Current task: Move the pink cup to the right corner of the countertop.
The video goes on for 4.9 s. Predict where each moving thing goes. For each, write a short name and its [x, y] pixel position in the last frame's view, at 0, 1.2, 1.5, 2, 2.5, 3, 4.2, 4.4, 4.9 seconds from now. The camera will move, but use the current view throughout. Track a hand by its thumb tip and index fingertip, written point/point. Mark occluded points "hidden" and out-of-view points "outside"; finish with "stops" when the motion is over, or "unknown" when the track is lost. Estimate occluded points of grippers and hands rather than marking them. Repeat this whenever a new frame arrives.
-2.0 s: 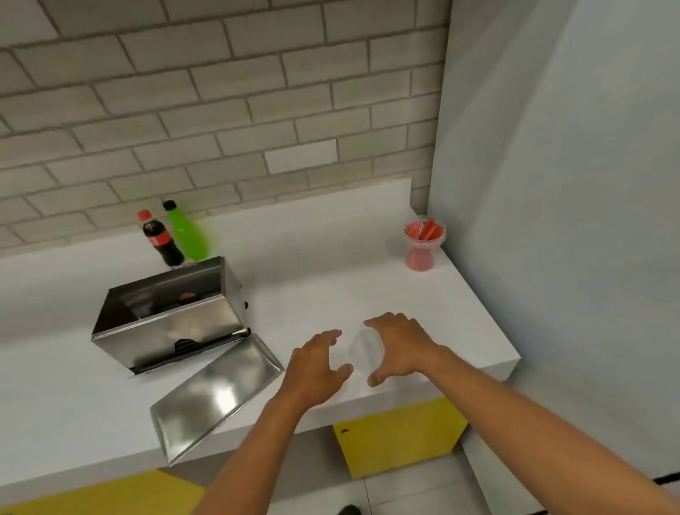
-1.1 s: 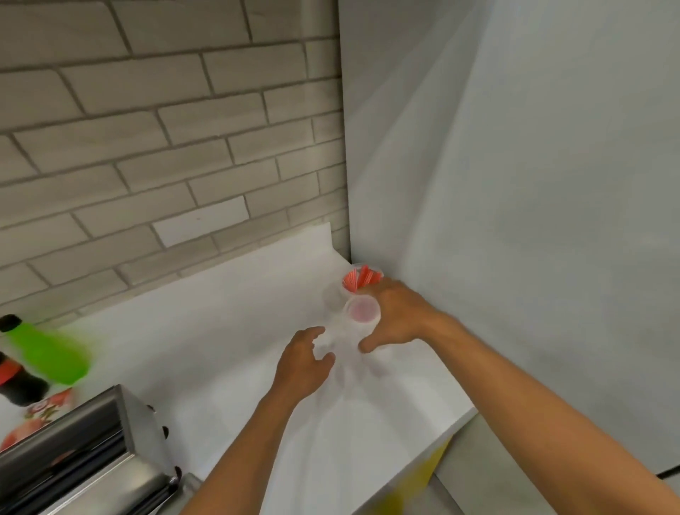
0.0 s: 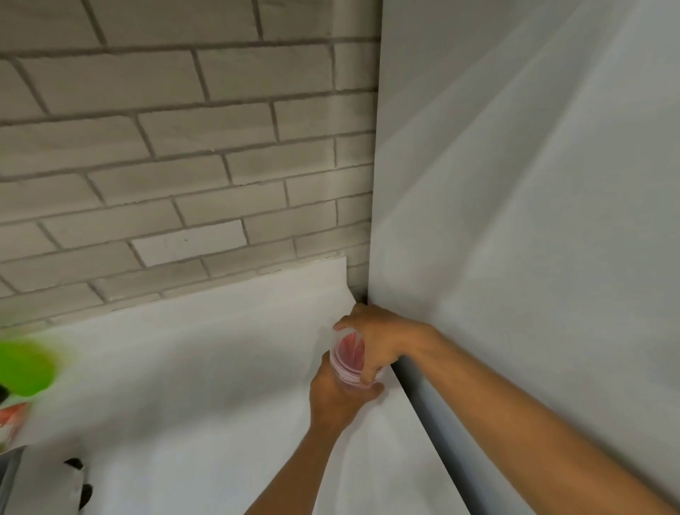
right hand: [365, 386]/[335, 325] [359, 388]/[338, 330] [378, 390]/[333, 342] [346, 388]/[342, 330] [361, 392]/[348, 325] [357, 393]/[353, 330] [338, 390]/[348, 322] [356, 394]/[345, 327] [340, 391]/[352, 343]

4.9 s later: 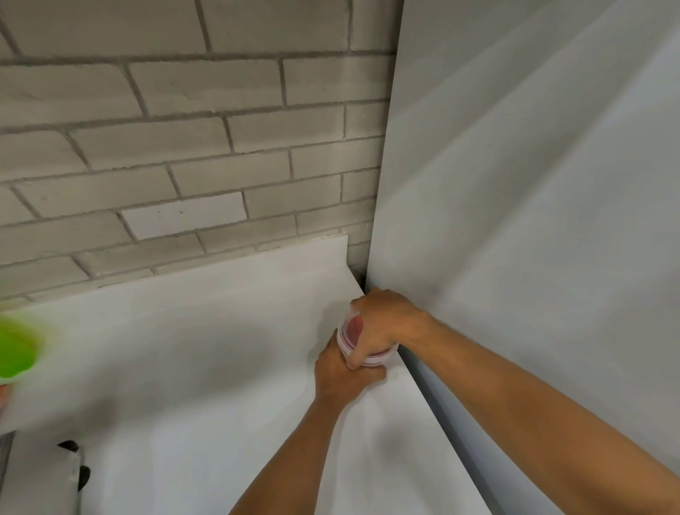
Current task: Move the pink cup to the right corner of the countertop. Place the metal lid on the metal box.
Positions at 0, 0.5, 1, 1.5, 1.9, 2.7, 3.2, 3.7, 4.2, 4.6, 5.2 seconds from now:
clear cup with pink-red straws: [353, 342] [355, 343] [351, 337] [354, 339] [355, 340] [352, 342] [364, 350] stops
left hand: [390, 372]/[357, 334] [390, 370]/[358, 334] [392, 366]/[358, 337] [390, 367]/[355, 331] [389, 369]/[358, 335] [393, 375]/[364, 333] [318, 428]/[267, 372] outside outside outside outside
right hand: [350, 369]/[357, 321] [365, 369]/[349, 310] [333, 354]/[369, 327] [352, 367]/[362, 318] [339, 362]/[367, 320] [356, 376]/[363, 314] [252, 396]/[262, 328] outside outside outside outside

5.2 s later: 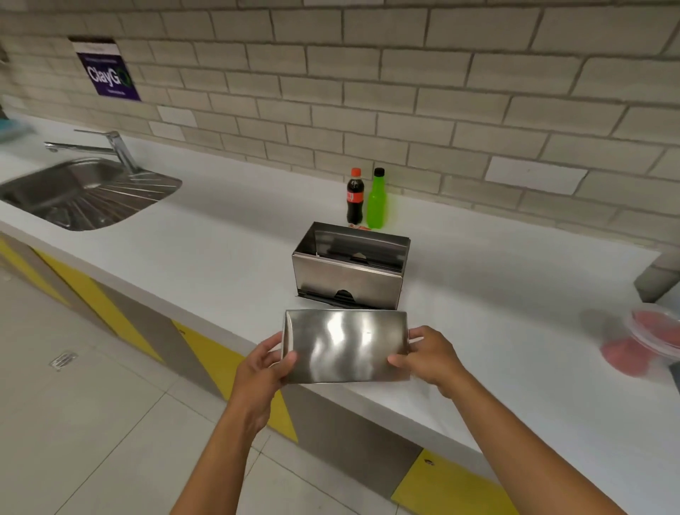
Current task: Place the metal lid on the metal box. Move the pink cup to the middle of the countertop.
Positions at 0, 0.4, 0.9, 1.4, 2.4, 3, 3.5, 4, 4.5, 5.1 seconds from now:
clear round plastic lid: [658, 327] [658, 327] [658, 327] [658, 327] [658, 327] [658, 327] [658, 327] [663, 323] [609, 276] [589, 251]
clear cup with pink-red straws: [641, 345] [641, 345] [641, 345] [641, 345] [641, 345] [641, 345] [641, 345] [640, 338] [594, 292] [576, 267]
rectangular metal lid: [345, 345] [345, 270] [360, 255] [359, 251] stops
left hand: [297, 356]/[287, 336] [293, 269]/[287, 253] [313, 237]/[312, 231] [315, 233]/[309, 230] [372, 224]/[367, 208] [549, 329]/[555, 295] [662, 370]/[628, 300] [650, 345]/[651, 308] [604, 301]/[596, 269] [577, 275]/[577, 244]
right hand: [389, 361]/[404, 340] [386, 276]/[408, 259] [388, 259]/[406, 257] [387, 252]/[403, 262] [431, 252]/[447, 260] [612, 300]/[636, 293] outside [668, 333]/outside [618, 284]/[623, 272] [593, 258]/[601, 249]

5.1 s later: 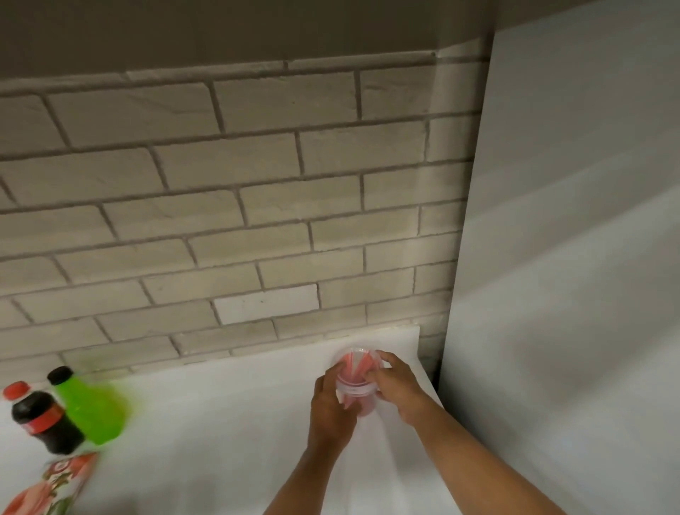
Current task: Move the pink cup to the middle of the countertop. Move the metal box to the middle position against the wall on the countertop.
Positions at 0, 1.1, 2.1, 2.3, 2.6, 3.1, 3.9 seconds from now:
rectangular metal lid: outside outside outside outside outside [193, 463] [230, 388]
stainless steel dispenser box: outside outside outside outside outside [218, 497] [247, 423]
left hand: [359, 404]/[344, 365] outside/[49, 461] outside outside outside outside/[72, 511] [172, 460]/[155, 408]
right hand: [365, 375]/[370, 355] [165, 501]/[179, 441] outside outside outside outside/[230, 465] [255, 432]/[264, 381]

